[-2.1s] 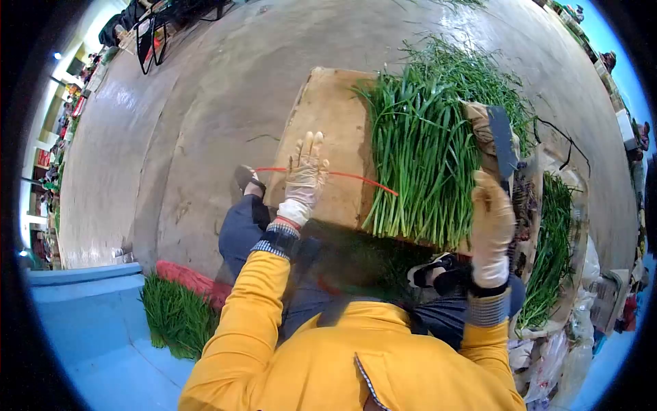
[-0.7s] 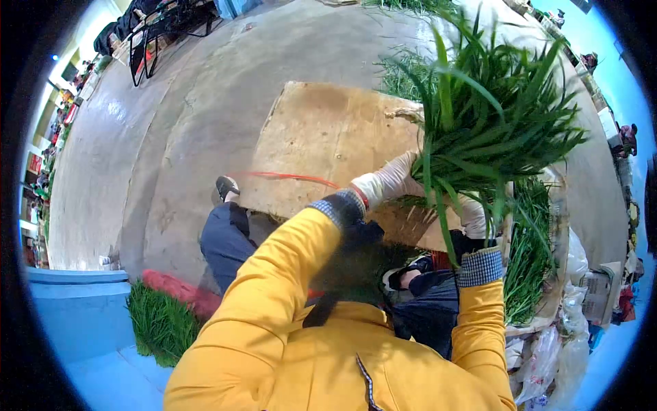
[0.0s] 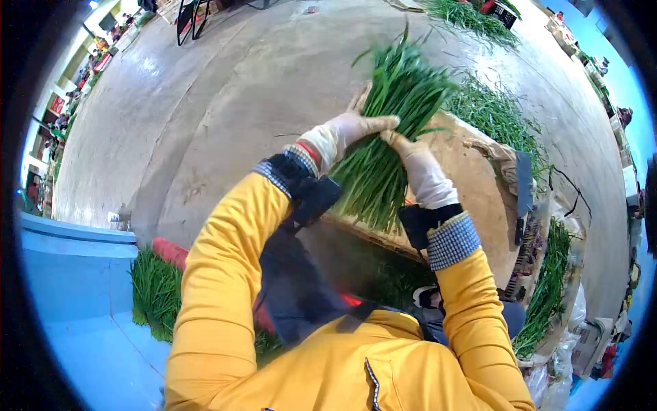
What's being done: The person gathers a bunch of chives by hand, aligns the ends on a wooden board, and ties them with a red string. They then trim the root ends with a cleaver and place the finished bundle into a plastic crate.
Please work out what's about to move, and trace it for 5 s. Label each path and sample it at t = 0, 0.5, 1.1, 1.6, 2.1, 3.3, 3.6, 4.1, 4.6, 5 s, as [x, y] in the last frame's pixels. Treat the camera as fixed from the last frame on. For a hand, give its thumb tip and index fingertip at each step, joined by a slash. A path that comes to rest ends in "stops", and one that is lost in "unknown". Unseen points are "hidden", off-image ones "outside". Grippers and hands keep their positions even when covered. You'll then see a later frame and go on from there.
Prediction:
bunch of green chives: [390, 134] [386, 148] [384, 162] [384, 164] [386, 167] [385, 162] [389, 156] stops
left hand: [396, 117]/[392, 118] [385, 150]/[370, 145] [353, 140]/[349, 143] [362, 171]/[338, 130] [368, 169]/[349, 142] [395, 191]/[416, 177] stops
right hand: [388, 129]/[380, 129] [384, 166]/[403, 162] [452, 172]/[452, 178] [448, 214]/[446, 208] [405, 209]/[418, 213] [354, 292]/[352, 288] [368, 234]/[367, 230] [377, 218]/[375, 214] [358, 225]/[355, 217] [340, 214]/[346, 207]

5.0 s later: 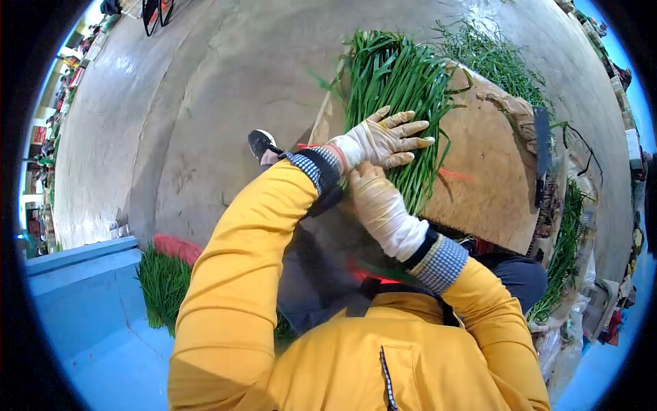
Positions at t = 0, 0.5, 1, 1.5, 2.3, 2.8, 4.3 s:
bunch of green chives: [395, 111] [396, 117] [398, 116] [400, 118] [397, 123] [413, 113] [455, 132]
left hand: [410, 154]/[431, 138] [408, 154]/[429, 137] [429, 173]/[447, 161] [438, 172]/[464, 160] [433, 180]/[459, 167] [433, 177]/[453, 168] [561, 289]/[553, 285]
right hand: [347, 188]/[353, 178] [383, 266]/[388, 266] [406, 209]/[409, 204] [422, 196]/[424, 195] [431, 180]/[435, 180] [393, 215]/[381, 228] [537, 293]/[549, 297]

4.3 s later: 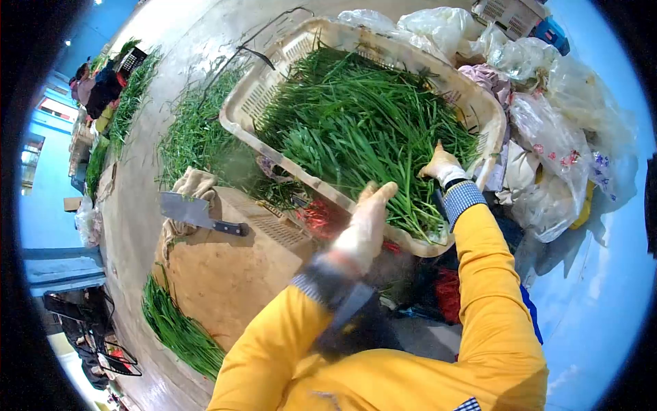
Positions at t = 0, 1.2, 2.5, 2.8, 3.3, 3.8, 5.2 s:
left hand: [391, 180]/[389, 181] [384, 166]/[400, 172] [396, 171]/[414, 192] [389, 169]/[402, 191] [392, 164]/[400, 191] [379, 159]/[389, 184] [387, 165]/[417, 176]
right hand: [423, 170]/[445, 137] [415, 213]/[420, 157] [425, 179]/[411, 143] [415, 154]/[442, 141] [410, 175]/[431, 163] [408, 180]/[410, 175] [410, 165]/[415, 154]

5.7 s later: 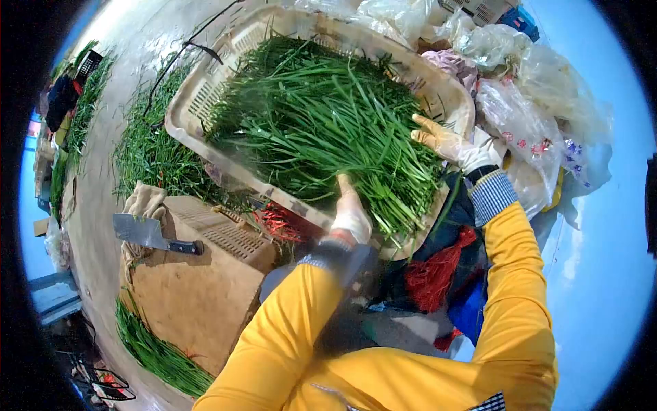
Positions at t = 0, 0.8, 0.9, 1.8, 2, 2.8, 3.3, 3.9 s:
bunch of green chives: [359, 154] [360, 147] [361, 142] [350, 159] [347, 157] [336, 152] [338, 152] [337, 159]
left hand: [338, 174]/[359, 180] [381, 169]/[386, 174] [382, 169]/[388, 173] [375, 181]/[379, 185] [371, 178]/[380, 181] [345, 157]/[325, 184] [348, 157]/[375, 173] [357, 165]/[369, 168]
right hand: [412, 133]/[415, 116] [392, 181]/[390, 154] [393, 175]/[386, 154] [388, 182]/[413, 184] [378, 174]/[399, 179] [374, 166]/[368, 180] [364, 183]/[379, 177] [398, 140]/[396, 138]

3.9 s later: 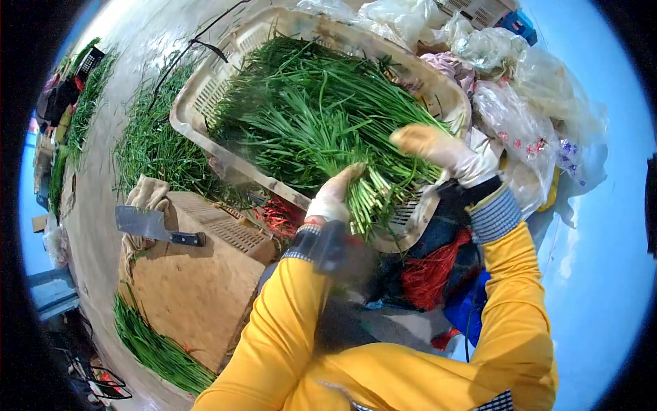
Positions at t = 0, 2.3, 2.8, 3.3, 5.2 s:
bunch of green chives: [339, 154] [327, 151] [490, 126] [311, 181] [175, 298]
left hand: [358, 160]/[369, 163] [374, 165]/[351, 157] [522, 322]/[452, 199] [383, 317]/[366, 220] [191, 328]/[167, 327]
right hand: [397, 136]/[395, 135] [383, 169]/[367, 173] [513, 255]/[475, 223] [401, 282]/[379, 216] [231, 227]/[258, 229]

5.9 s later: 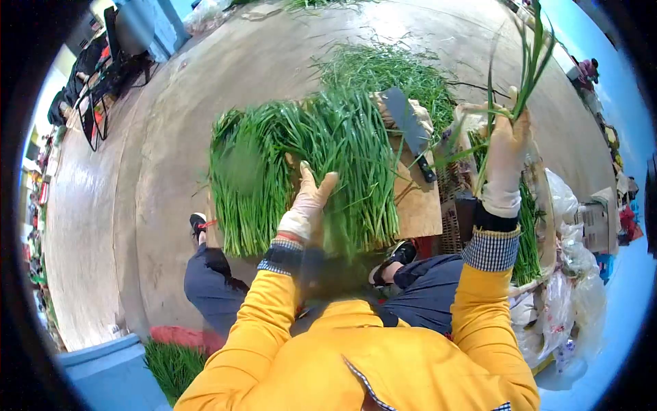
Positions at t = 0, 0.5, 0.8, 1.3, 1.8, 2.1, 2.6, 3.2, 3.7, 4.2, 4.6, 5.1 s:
bunch of green chives: [351, 170] [349, 172] [340, 167] [359, 175] [358, 166] [385, 114] [396, 134] [343, 146] [336, 148] [335, 144] [334, 150] [330, 141]
few loose chive stalks: [515, 108] [403, 156] hidden hidden hidden hidden hidden hidden hidden hidden hidden hidden
left hand: [336, 172]/[309, 163] [324, 187]/[287, 171] [334, 165]/[309, 173] [334, 163]/[289, 151] [362, 140]/[359, 140] [406, 107]/[401, 82] [417, 136]/[411, 81] [321, 73]/[321, 76] [312, 67]/[314, 71] [301, 69]/[294, 78] [303, 74]/[289, 82] [297, 76]/[284, 74]
right hand: [492, 115]/[491, 110] [393, 182]/[417, 165] [342, 179]/[370, 152] [404, 171]/[412, 161] [355, 154]/[353, 145] [387, 125]/[381, 83] [375, 150]/[373, 98] [453, 160]/[459, 149] [401, 171]/[396, 167] [364, 214]/[362, 173] [396, 239]/[391, 231] [355, 203]/[355, 183]

